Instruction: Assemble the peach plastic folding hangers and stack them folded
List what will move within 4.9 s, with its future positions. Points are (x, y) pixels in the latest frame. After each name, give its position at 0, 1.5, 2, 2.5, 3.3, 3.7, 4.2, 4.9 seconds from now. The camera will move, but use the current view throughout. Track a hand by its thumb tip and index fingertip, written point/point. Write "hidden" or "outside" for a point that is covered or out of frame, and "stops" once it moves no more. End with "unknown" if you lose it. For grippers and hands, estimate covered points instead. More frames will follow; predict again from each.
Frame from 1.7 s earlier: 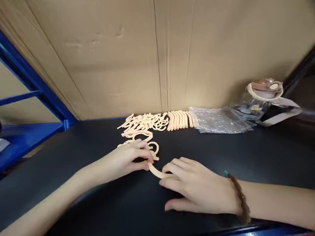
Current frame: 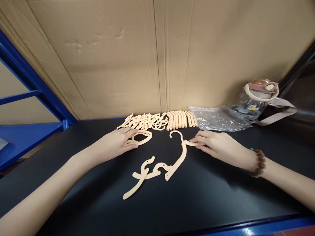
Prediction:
peach hanger body with hook: (184, 144) (184, 149) (183, 148) (186, 153) (189, 155) (191, 152) (191, 153) (191, 155)
peach notched hanger arm: (153, 173) (159, 161) (162, 156) (156, 148) (154, 140) (157, 142) (157, 148) (154, 156)
folded peach plastic hanger: (137, 137) (122, 144) stops
left hand: (140, 144)/(143, 134) (161, 166)/(160, 162) (164, 155)/(167, 153) (164, 145)/(164, 148) (159, 141)/(161, 144) (158, 142)/(160, 148) (162, 151)/(161, 150) (169, 163)/(148, 162)
right hand: (198, 145)/(191, 143) (186, 156)/(180, 149) (187, 154)/(180, 152) (186, 156)/(187, 159) (187, 161)/(183, 159) (187, 157)/(186, 158) (187, 159)/(179, 153) (188, 161)/(188, 160)

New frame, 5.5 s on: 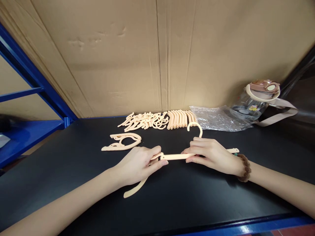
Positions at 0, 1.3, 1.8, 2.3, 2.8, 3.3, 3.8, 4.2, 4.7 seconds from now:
peach notched hanger arm: (155, 157) (157, 159) (157, 160) hidden hidden hidden (140, 134) (158, 140) (166, 148)
left hand: (168, 161)/(152, 163) (164, 160)/(152, 164) (163, 160)/(152, 163) (163, 161)/(152, 162) (163, 164)/(152, 162) (157, 168)/(150, 168) (153, 163)/(157, 160) (152, 152)/(158, 157) (154, 155)/(169, 156)
right hand: (188, 161)/(183, 157) (187, 162)/(184, 160) (187, 162)/(185, 161) (187, 163)/(186, 162) (187, 164)/(186, 164) (187, 166)/(186, 163) (189, 160)/(184, 154) (188, 157)/(181, 152) (187, 158)/(181, 148)

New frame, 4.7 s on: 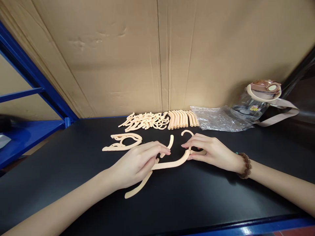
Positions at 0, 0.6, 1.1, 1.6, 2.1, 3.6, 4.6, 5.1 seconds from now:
peach hanger body with hook: (188, 153) (187, 154) (186, 154) (184, 154) (184, 156) (167, 160) stops
peach notched hanger arm: (167, 148) (170, 155) (173, 159) (171, 161) hidden (164, 140) stops
peach notched hanger arm: (143, 182) (143, 182) (143, 182) (143, 182) (143, 182) (143, 182) (143, 180) (149, 193)
left hand: (155, 155)/(171, 156) (165, 169)/(172, 160) (164, 167)/(176, 162) (162, 165)/(173, 165) (158, 160)/(169, 160) (163, 154)/(165, 147) (156, 167)/(147, 162) (161, 171)/(152, 173)
right hand: (188, 159)/(182, 149) (188, 158)/(183, 147) (188, 159)/(184, 149) (189, 158)/(186, 152) (189, 160)/(184, 154) (188, 168)/(171, 163) (189, 165)/(178, 159) (189, 164)/(179, 159)

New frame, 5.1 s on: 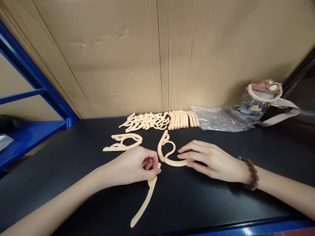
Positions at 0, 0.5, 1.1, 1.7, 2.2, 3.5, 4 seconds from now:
peach hanger body with hook: (165, 159) (179, 163) (179, 164) (160, 165) (145, 156) stops
peach notched hanger arm: (164, 140) (167, 134) (166, 138) (160, 141) (155, 139) stops
peach notched hanger arm: (149, 193) (200, 166) (205, 139) (196, 150) (192, 154) (192, 160) (192, 163)
left hand: (161, 171)/(153, 173) (184, 147)/(180, 153) (190, 169)/(188, 155) (165, 166)/(169, 160) (181, 163)/(177, 163) (186, 164)/(181, 165) (186, 167)/(182, 166)
right hand: (190, 164)/(179, 159) (194, 156)/(185, 158) (196, 143)/(198, 144) (192, 153)/(189, 153) (191, 158)/(186, 158) (191, 163)/(187, 163) (190, 167)/(188, 160)

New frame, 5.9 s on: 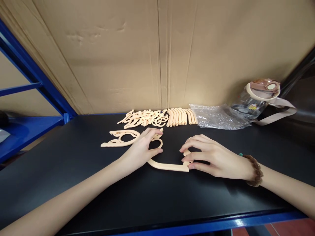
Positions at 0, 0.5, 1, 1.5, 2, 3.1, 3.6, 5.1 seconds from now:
peach hanger body with hook: (151, 161) (152, 159) (153, 158) (151, 156) (152, 156) (179, 167) (188, 162) (184, 149)
peach notched hanger arm: (157, 136) hidden hidden hidden hidden (170, 148) (169, 154) (165, 154)
peach notched hanger arm: (187, 155) (177, 153) (175, 155) (173, 160) (170, 164) (182, 149) (178, 145) (172, 138)
left hand: (162, 147)/(164, 135) (163, 146)/(164, 138) (163, 146)/(164, 139) (155, 133)/(161, 137) (159, 133)/(160, 138) (165, 151)/(174, 149) (172, 162)/(175, 144) (170, 160)/(175, 137)
right hand: (190, 166)/(186, 167) (189, 162)/(183, 165) (192, 159)/(182, 167) (184, 184)/(176, 169) (191, 177)/(176, 172) (189, 148)/(182, 147) (186, 151)/(181, 147) (187, 149)/(188, 155)

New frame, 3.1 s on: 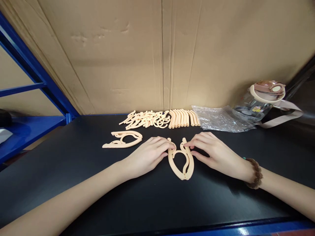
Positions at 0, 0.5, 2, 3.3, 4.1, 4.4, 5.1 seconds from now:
peach hanger body with hook: (183, 170) (191, 165) (188, 151) (131, 137) stops
peach notched hanger arm: (173, 150) (172, 157) (169, 157) (117, 141) stops
peach notched hanger arm: (186, 152) (181, 148) (176, 140) (120, 132) stops
left hand: (168, 154)/(177, 152) (175, 166)/(179, 146) (173, 163)/(179, 139) (119, 145)/(131, 131) (119, 147)/(130, 133) (120, 146)/(132, 133) (107, 145)/(122, 127)
right hand: (193, 151)/(186, 150) (190, 154)/(184, 150) (191, 152)/(192, 158) (191, 148)/(188, 147) stops

